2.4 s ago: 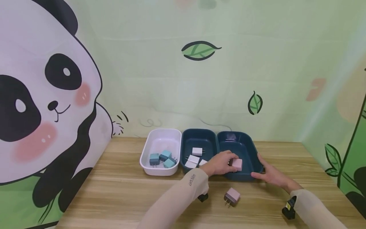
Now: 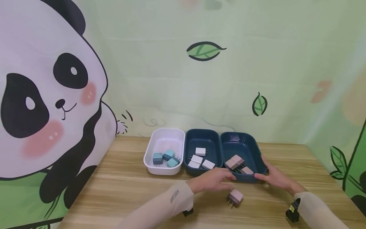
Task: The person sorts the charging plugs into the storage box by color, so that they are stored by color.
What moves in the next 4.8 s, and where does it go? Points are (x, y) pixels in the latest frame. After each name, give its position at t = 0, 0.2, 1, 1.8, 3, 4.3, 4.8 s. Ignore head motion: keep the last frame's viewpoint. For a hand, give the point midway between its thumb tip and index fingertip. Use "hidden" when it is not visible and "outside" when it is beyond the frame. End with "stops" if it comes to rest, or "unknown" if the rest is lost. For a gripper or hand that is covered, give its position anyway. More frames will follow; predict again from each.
pink charging plug: (235, 197) (235, 197) (237, 196) (235, 197) (226, 194) (220, 177) (219, 170)
left hand: (228, 178) (229, 183) (234, 190) (231, 191) (222, 188) (217, 173) (216, 166)

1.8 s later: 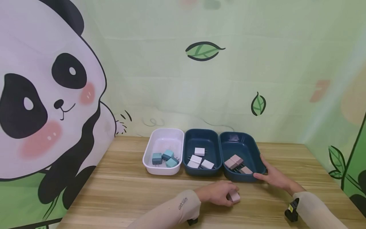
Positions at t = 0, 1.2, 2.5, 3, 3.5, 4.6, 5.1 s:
pink charging plug: (234, 197) (225, 194) (219, 177) (218, 170) (221, 164) (231, 156) (233, 156)
left hand: (230, 190) (221, 188) (216, 173) (215, 166) (217, 160) (226, 154) (229, 153)

